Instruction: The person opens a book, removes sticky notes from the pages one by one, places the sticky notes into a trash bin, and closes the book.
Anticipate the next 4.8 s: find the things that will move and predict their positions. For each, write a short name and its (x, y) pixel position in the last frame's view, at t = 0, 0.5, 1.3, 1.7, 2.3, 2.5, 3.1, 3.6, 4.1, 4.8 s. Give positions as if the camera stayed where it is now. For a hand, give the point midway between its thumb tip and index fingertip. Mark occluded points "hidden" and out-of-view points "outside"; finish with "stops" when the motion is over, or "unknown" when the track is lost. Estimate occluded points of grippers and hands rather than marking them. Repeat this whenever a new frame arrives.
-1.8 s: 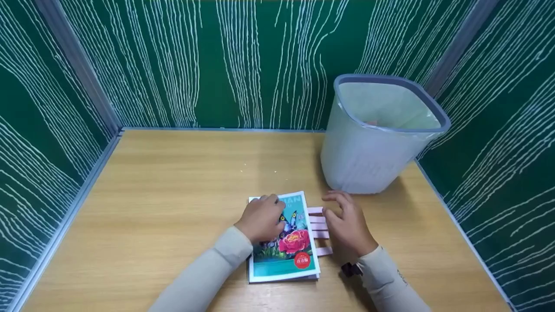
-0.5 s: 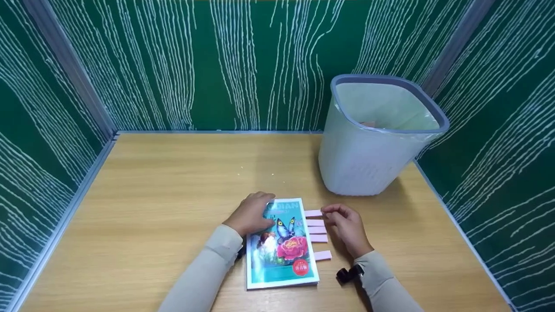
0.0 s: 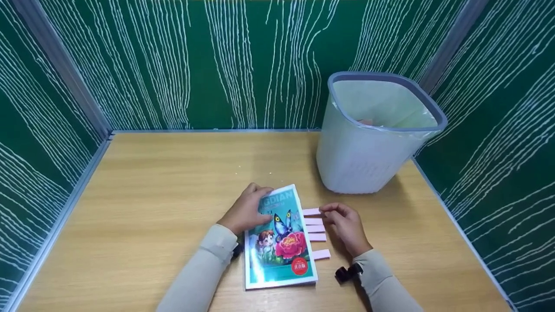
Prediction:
illustrated paperback book: (279, 238) (276, 242) (261, 241) (262, 242) (258, 241) stops
left hand: (285, 200) (258, 193) (239, 191) (238, 191) (235, 199) stops
right hand: (336, 209) (325, 210) (305, 221) (294, 238) (293, 249) (294, 248) (296, 243) (297, 241) stops

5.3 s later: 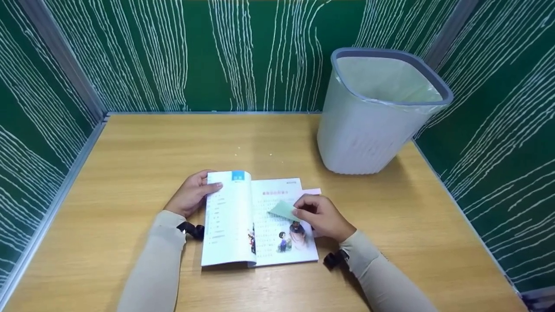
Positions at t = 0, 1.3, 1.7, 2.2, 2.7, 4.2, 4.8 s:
green square sticky note: (284, 211) (295, 200) (296, 191) (301, 174) (311, 154) (364, 77) (381, 63)
right hand: (304, 210) (316, 196) (318, 188) (325, 176) (334, 162) (383, 87) (397, 71)

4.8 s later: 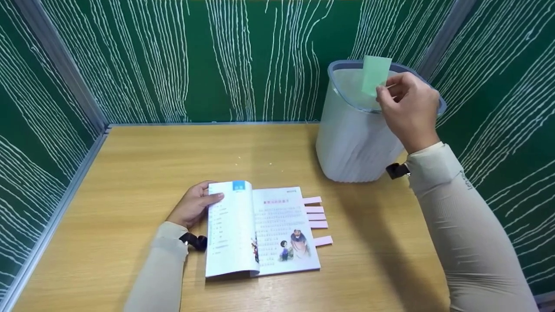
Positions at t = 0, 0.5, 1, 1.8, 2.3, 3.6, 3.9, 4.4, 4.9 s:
right hand: (392, 82) (395, 84) (393, 85) (373, 112) (350, 157) (331, 192) stops

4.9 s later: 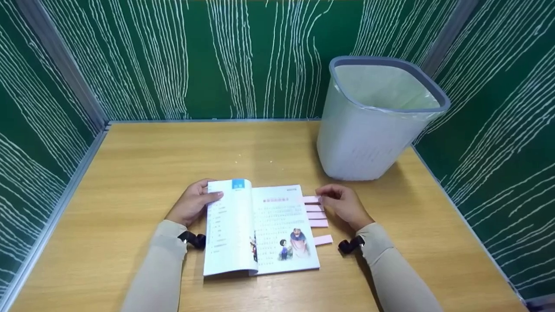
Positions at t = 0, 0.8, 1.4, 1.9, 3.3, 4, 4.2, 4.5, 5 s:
left hand: (235, 187) (236, 187) (235, 188) (235, 188) (235, 188) (234, 186) (237, 185) (237, 190) (233, 200)

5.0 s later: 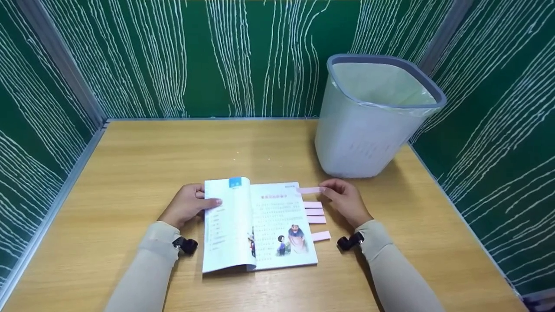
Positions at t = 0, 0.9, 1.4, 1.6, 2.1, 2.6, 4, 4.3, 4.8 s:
pink sticky note strip: (310, 190) (323, 169) (334, 141) (339, 127) (362, 89) (373, 82) (371, 95) hidden hidden
right hand: (331, 185) (348, 164) (360, 136) (367, 122) (390, 81) (397, 74) (395, 84) (395, 85) (390, 84)

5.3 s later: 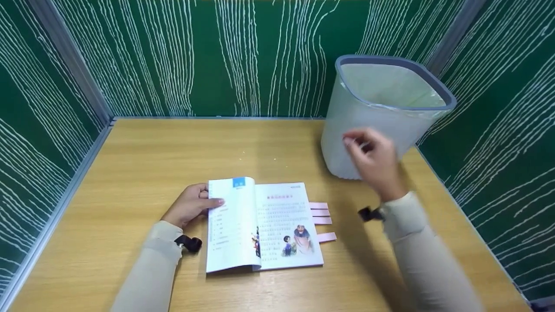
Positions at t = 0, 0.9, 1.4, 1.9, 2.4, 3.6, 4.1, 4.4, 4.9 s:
right hand: (356, 136) (332, 188) (329, 191) (324, 193) (322, 195) stops

